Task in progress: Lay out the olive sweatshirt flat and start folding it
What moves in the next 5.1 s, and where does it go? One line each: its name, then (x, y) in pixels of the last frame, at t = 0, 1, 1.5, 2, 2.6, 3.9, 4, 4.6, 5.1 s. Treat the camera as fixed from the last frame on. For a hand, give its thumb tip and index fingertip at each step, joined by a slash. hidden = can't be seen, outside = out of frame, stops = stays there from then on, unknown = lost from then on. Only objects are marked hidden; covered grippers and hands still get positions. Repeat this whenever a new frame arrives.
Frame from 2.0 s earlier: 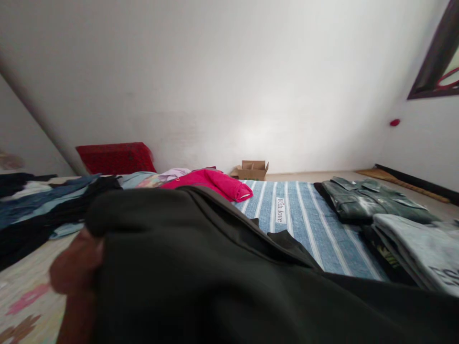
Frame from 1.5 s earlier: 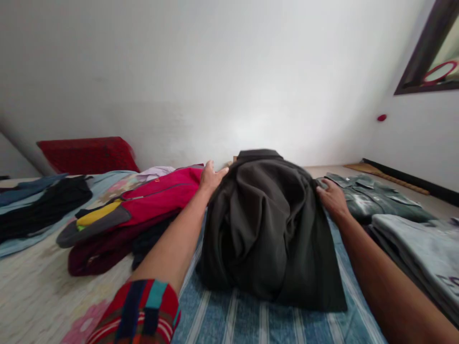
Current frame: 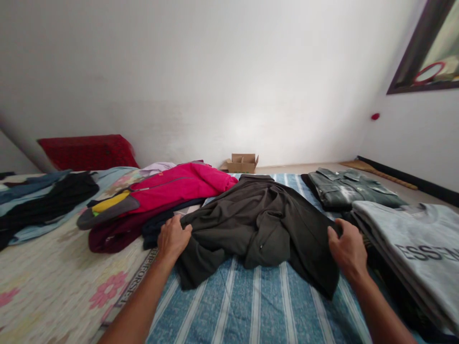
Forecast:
olive sweatshirt: (260, 225) (252, 230) (253, 239) (248, 250) (252, 233) (257, 230) (257, 230) (244, 233) (246, 231)
left hand: (188, 225)/(184, 219) (184, 235)/(185, 233) (194, 231)/(184, 228) (195, 242)/(189, 242) (229, 191)/(224, 198) (232, 167)/(232, 165) (234, 170)/(234, 168) (287, 256)/(275, 257) (297, 253)/(290, 247)
right hand: (327, 228)/(329, 225) (296, 249)/(298, 251) (288, 250)/(290, 234) (308, 264)/(304, 257) (291, 189)/(297, 191) (300, 171)/(302, 169) (299, 174)/(300, 171) unknown

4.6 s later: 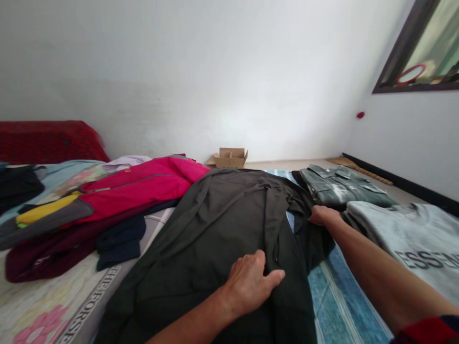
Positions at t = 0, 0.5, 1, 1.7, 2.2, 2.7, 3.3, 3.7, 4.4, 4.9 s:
olive sweatshirt: (229, 244) (226, 243) (232, 238) (251, 238) (249, 239) (251, 239) (251, 236) (251, 236) (247, 233) (247, 239)
left hand: (280, 271)/(266, 272) (292, 267)/(284, 261) (347, 313)/(349, 309) (143, 309)/(137, 318) (126, 288)/(123, 280) (51, 174)/(58, 175) (164, 275)/(148, 290) (156, 286)/(139, 296) (153, 320)/(157, 297) unknown

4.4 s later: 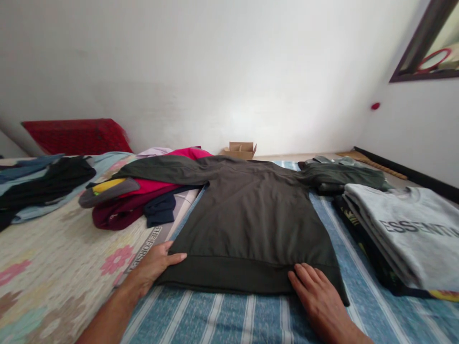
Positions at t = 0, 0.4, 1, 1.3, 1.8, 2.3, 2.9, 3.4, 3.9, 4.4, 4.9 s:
olive sweatshirt: (255, 215) (254, 220) (254, 227) (253, 226) stops
right hand: (305, 286)/(289, 275) (328, 297)/(307, 282) (331, 310)/(311, 293) (334, 318)/(313, 292) (330, 312)/(313, 292) unknown

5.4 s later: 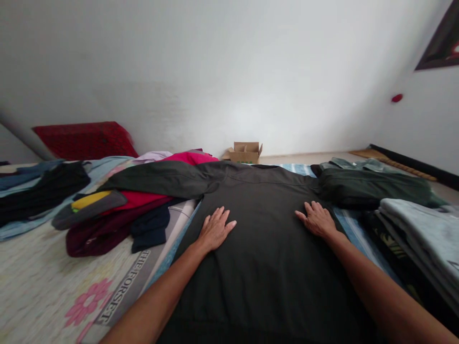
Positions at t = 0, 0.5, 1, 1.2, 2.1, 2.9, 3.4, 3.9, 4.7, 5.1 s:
left hand: (233, 224)/(227, 213) (224, 250)/(219, 229) (218, 269)/(212, 238) (217, 267)/(212, 238) (241, 332)/(242, 282) outside/(236, 295) outside/(252, 319) outside outside outside
right hand: (296, 213)/(305, 204) (298, 229)/(306, 216) (305, 247)/(311, 229) (306, 261)/(311, 238) (293, 331)/(289, 278) outside/(268, 315) outside outside outside outside

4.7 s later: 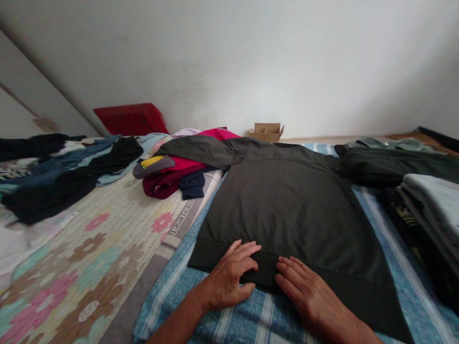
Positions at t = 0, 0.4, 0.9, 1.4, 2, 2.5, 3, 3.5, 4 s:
left hand: (247, 286)/(257, 276) (247, 283)/(257, 276) (242, 284)/(251, 285) (241, 290)/(250, 289) (260, 274)/(261, 242) (262, 250)/(258, 224) (259, 246)/(255, 222) (273, 222)/(266, 203) (274, 222)/(267, 203)
right hand: (290, 288)/(274, 281) (290, 285)/(276, 279) (287, 297)/(276, 294) (284, 297)/(275, 297) (281, 295)/(277, 297) (281, 292)/(278, 295) (279, 269)/(283, 240) (283, 264)/(292, 231) (284, 263)/(295, 228)

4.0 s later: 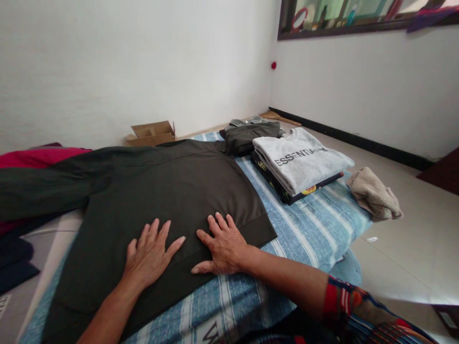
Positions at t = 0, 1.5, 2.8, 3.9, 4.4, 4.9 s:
olive sweatshirt: (164, 210) (164, 210) (164, 210) (165, 182) (169, 174) (168, 174)
left hand: (179, 239)/(168, 224) (199, 211)/(190, 201) (193, 164)/(192, 162) (211, 147)/(210, 144) (210, 145)/(210, 142) (208, 146)/(202, 146)

